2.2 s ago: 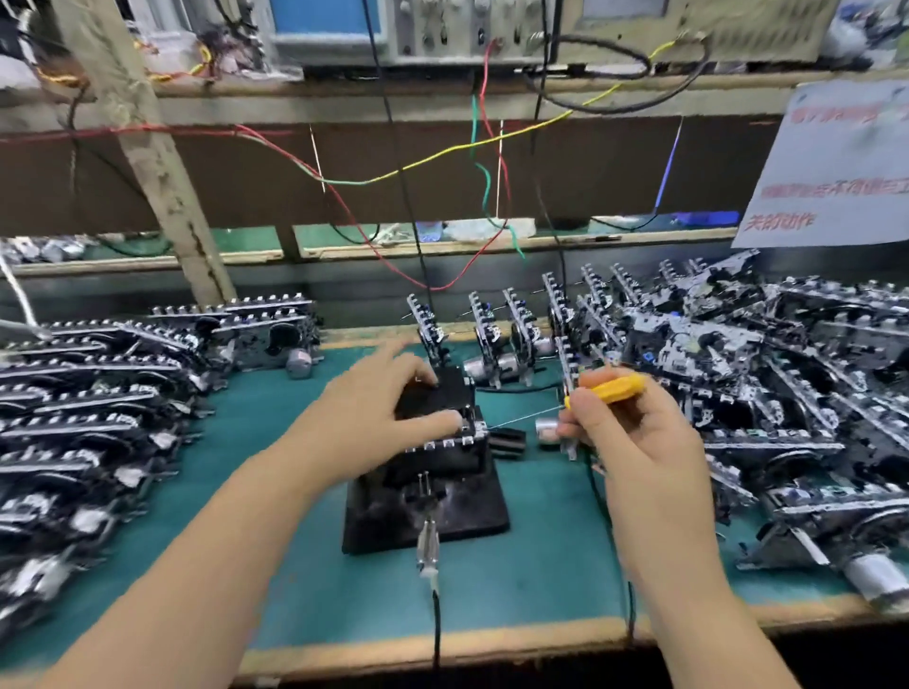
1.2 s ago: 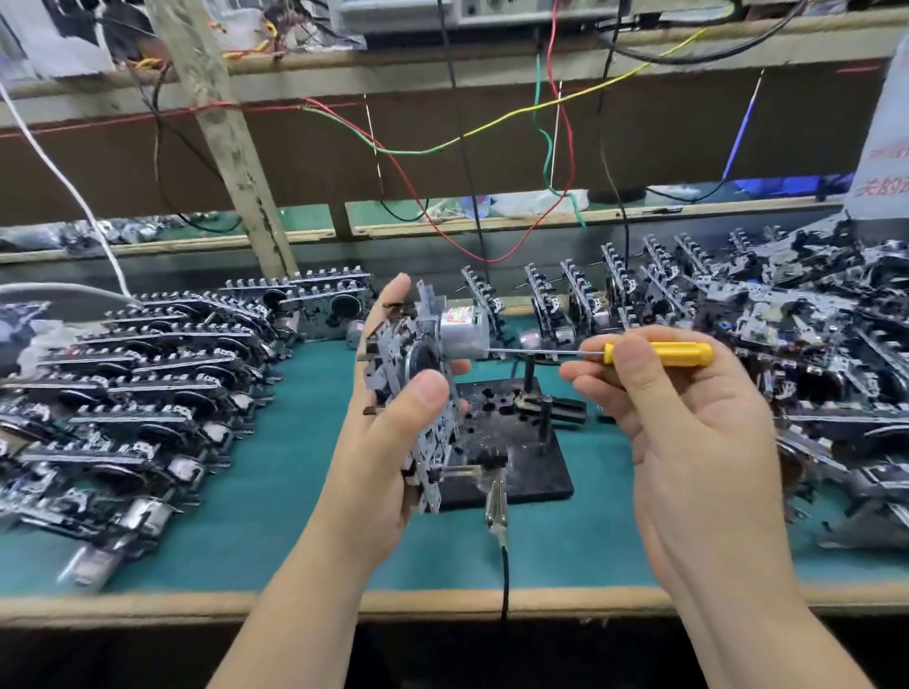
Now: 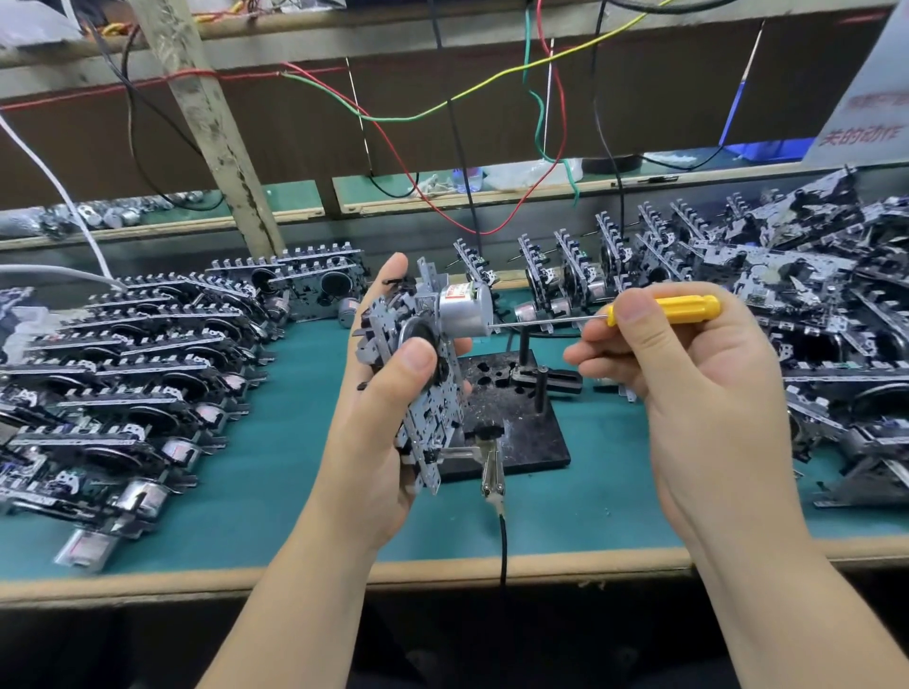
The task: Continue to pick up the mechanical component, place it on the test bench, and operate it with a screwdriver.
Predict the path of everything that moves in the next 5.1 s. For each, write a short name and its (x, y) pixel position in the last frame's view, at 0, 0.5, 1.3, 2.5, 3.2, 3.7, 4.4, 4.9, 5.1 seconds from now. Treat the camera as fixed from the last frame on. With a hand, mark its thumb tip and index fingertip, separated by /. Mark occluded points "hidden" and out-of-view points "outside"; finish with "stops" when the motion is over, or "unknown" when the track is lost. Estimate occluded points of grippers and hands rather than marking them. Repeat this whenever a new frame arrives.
yellow-handled screwdriver: (625, 313) (689, 326) (555, 330) (564, 348) (556, 343) (554, 344) (547, 349) (545, 354) (544, 366)
black cassette tape marked FE: (461, 309) (495, 307) (468, 327) (468, 330) (474, 326) stops
metal cassette deck mechanism: (423, 367) (495, 346) (476, 363) (477, 371) stops
left hand: (454, 348)/(414, 270) (530, 375)/(509, 267) (469, 382)/(470, 298) (495, 421)/(473, 358) (497, 415)/(470, 346) (503, 420)/(472, 345) (500, 420)/(471, 350) (504, 422)/(474, 350) (500, 426)/(478, 355)
right hand: (635, 293)/(628, 299) (672, 315)/(668, 310) (525, 343)/(521, 341) (510, 393)/(518, 335) (505, 381)/(519, 335) (506, 379)/(520, 332) (506, 378)/(516, 329) (504, 380)/(513, 327) (512, 384)/(512, 325)

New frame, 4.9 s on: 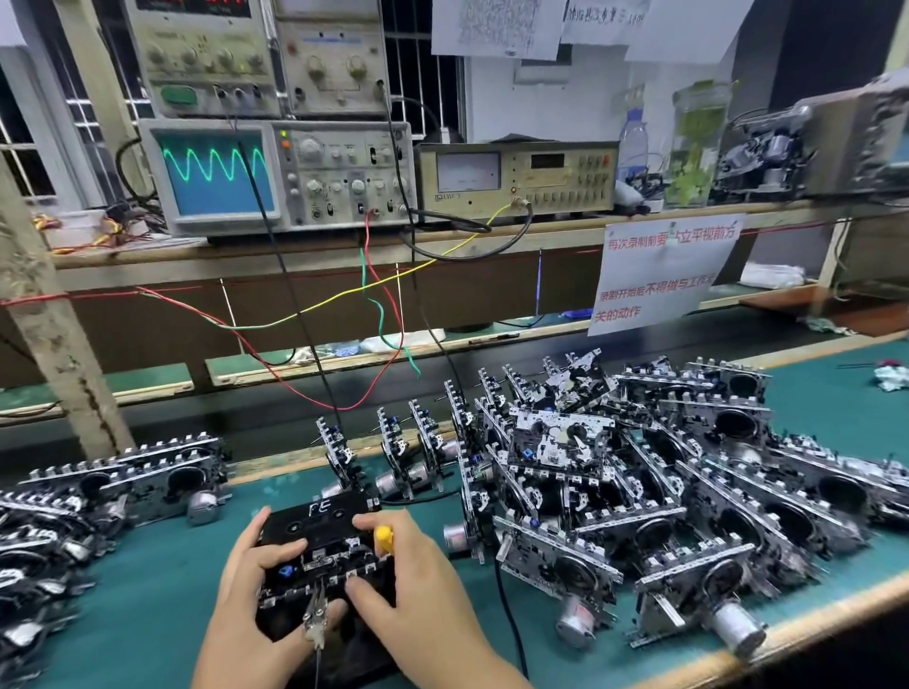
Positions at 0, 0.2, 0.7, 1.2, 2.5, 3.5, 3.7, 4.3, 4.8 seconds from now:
yellow-handled screwdriver: (384, 540) (383, 553) (399, 561) (391, 568) (428, 528) (426, 531) (427, 529) (391, 515) (408, 490)
left hand: (348, 624)/(317, 545) (346, 627)/(320, 552) (355, 613)/(318, 545) (361, 618)/(318, 549) (348, 622)/(315, 545) (350, 619)/(318, 551) (357, 615)/(312, 543) (301, 565)/(308, 558) (327, 539)/(306, 484)
right hand: (345, 576)/(352, 517) (354, 578)/(349, 517) (358, 592)/(385, 565) (370, 569)/(376, 571) (402, 548)/(393, 533) (388, 565)/(393, 551) (386, 564)/(391, 551) (352, 574)/(364, 526) (358, 574)/(378, 516)

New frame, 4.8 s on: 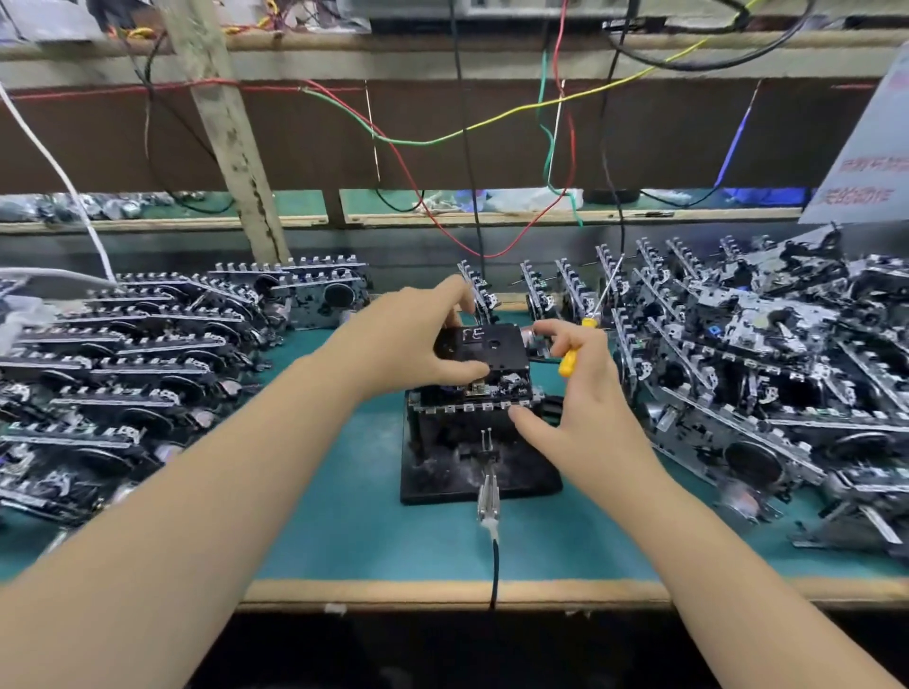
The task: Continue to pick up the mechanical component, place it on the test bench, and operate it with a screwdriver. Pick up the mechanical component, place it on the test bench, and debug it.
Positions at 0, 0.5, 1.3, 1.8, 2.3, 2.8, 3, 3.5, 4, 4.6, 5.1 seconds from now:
yellow-handled screwdriver: (582, 338) (508, 334) outside outside (868, 370) (333, 429) (171, 411) (105, 440) (318, 384) (454, 328) (458, 323)
black cassette tape marked FE: (480, 347) (358, 421) hidden hidden (339, 437) stops
metal cassette deck mechanism: (473, 389) (461, 383) outside outside hidden hidden hidden hidden hidden hidden hidden
metal cassette deck mechanism: hidden hidden hidden hidden hidden hidden (57, 451) (43, 482) (277, 417) (395, 357) (389, 350)
metal cassette deck mechanism: hidden hidden hidden hidden hidden hidden (23, 501) (11, 514) (200, 459) (263, 426) (324, 399)
left hand: (486, 369)/(467, 315) (348, 443)/(325, 444) outside outside (854, 408)/(876, 384) (245, 414)/(256, 401) outside outside (243, 380)/(256, 372) (278, 381)/(273, 404) unknown
right hand: (513, 407)/(549, 356) (518, 399)/(494, 371) outside outside unknown

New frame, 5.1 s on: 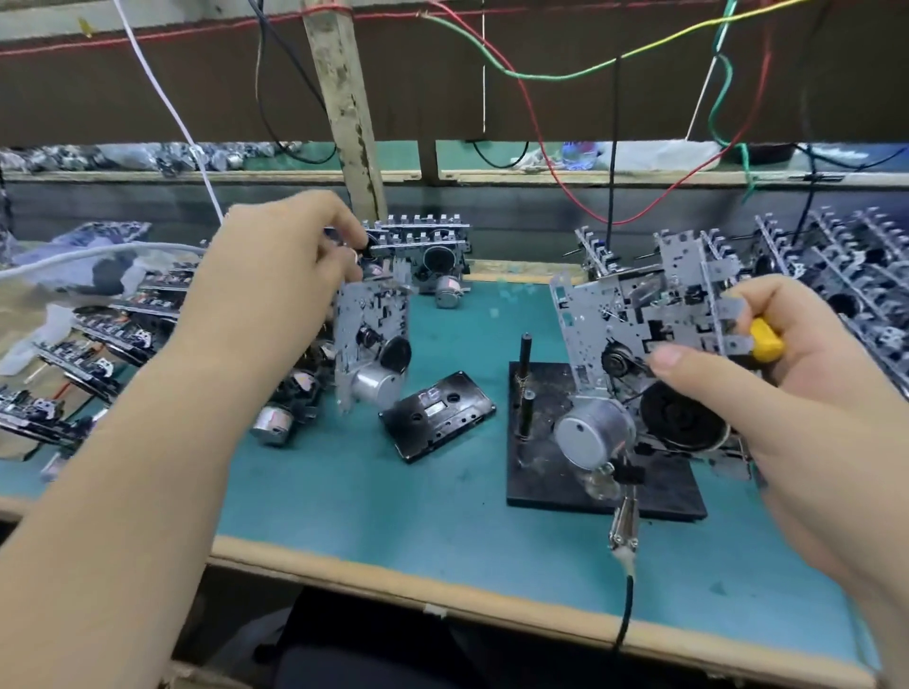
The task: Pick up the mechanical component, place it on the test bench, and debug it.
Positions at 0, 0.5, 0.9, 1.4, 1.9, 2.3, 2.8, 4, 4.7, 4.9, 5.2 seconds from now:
yellow-handled screwdriver: (646, 316) (664, 311) (680, 306) (743, 310) (696, 327) (660, 323) (702, 312) (751, 317) (719, 324) (714, 318) (712, 328)
black cassette tape marked FE: (438, 415) (438, 415) (438, 415) (438, 415) (438, 415) (438, 415) (438, 415) (633, 340) (615, 345) stops
metal cassette deck mechanism: (550, 345) (550, 337) (549, 329) (649, 346) (619, 363) (595, 368) (608, 373) (614, 389) stops
metal cassette deck mechanism: (419, 372) (438, 357) (462, 346) (495, 330) (514, 319) hidden hidden (478, 317) stops

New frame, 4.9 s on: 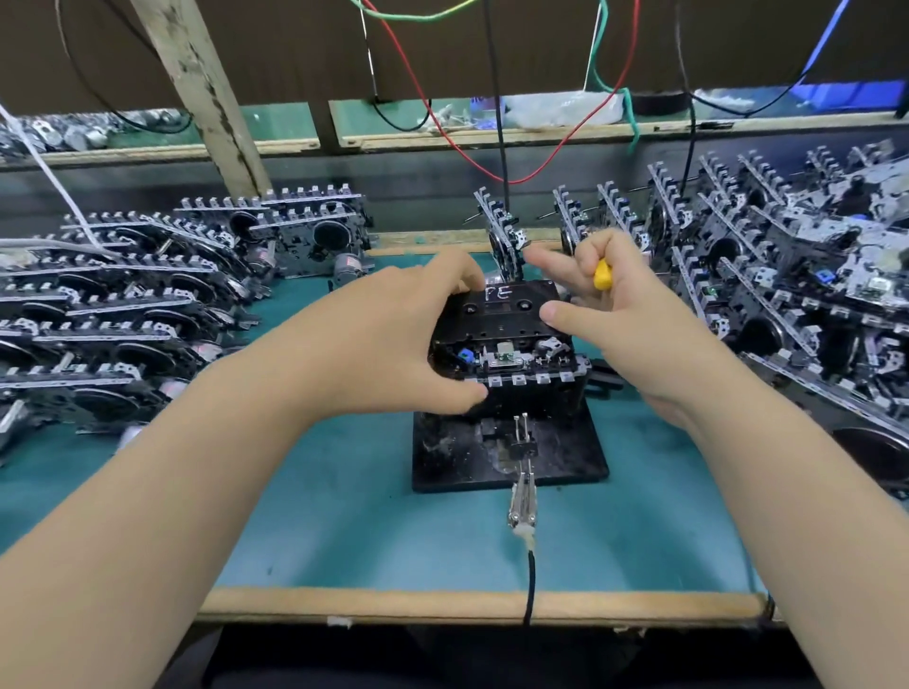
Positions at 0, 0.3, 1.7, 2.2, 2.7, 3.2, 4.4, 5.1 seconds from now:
yellow-handled screwdriver: (602, 274) (601, 285) (775, 278) (626, 362) (614, 375) (644, 376) (701, 388) (675, 376)
black cassette tape marked FE: (497, 313) (505, 311) (503, 306) (514, 302) (516, 308) stops
left hand: (491, 386)/(480, 297) (474, 379)/(488, 316) (546, 418)/(494, 331) (546, 421)/(501, 335) (539, 429)/(503, 338) (531, 426)/(506, 340) (547, 426)/(495, 325) (545, 428)/(493, 327)
right hand: (547, 314)/(582, 282) (552, 316)/(580, 290) (767, 265)/(690, 257) (547, 378)/(581, 345) (553, 392)/(578, 352) (579, 396)/(611, 354) (669, 365)/(641, 331) (590, 387)/(637, 373)

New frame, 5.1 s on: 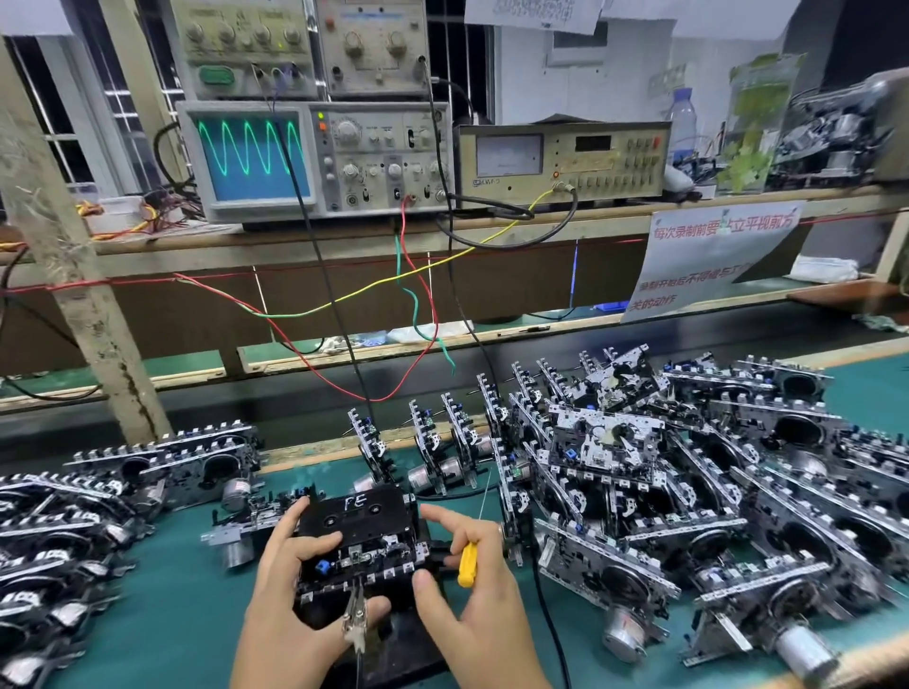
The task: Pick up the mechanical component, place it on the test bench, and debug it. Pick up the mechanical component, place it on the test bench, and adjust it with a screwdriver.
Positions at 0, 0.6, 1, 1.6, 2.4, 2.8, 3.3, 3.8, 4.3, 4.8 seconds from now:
yellow-handled screwdriver: (470, 551) (455, 529) (440, 534) (416, 537) (537, 430) (794, 386) (820, 429) (335, 493) (317, 465) (365, 442)
black cassette tape marked FE: (358, 517) (343, 529) (369, 516) (214, 615) (207, 667) stops
metal cassette deck mechanism: (365, 560) (354, 566) (349, 573) (350, 554) (470, 467) (698, 406) (718, 441) hidden hidden hidden
metal cassette deck mechanism: (251, 527) (251, 527) (251, 527) (251, 527) (251, 527) (251, 527) (251, 527) (273, 513) (257, 514) (267, 459)
left hand: (390, 620)/(347, 534) (335, 589)/(342, 545) (368, 528)/(347, 507) (217, 623)/(193, 627) (421, 495)/(419, 448) (680, 446)/(658, 388) (645, 486)/(637, 456) (241, 521)/(235, 497) (204, 523)/(207, 524) (211, 526)/(182, 526)
right hand: (414, 574)/(441, 555) (388, 570)/(434, 530) (372, 581)/(422, 526) (392, 584)/(384, 533) (495, 478)/(521, 432) (733, 425)/(771, 387) (752, 465)/(775, 431) (314, 531)/(318, 498) (302, 499)/(301, 472) (307, 459)/(349, 438)

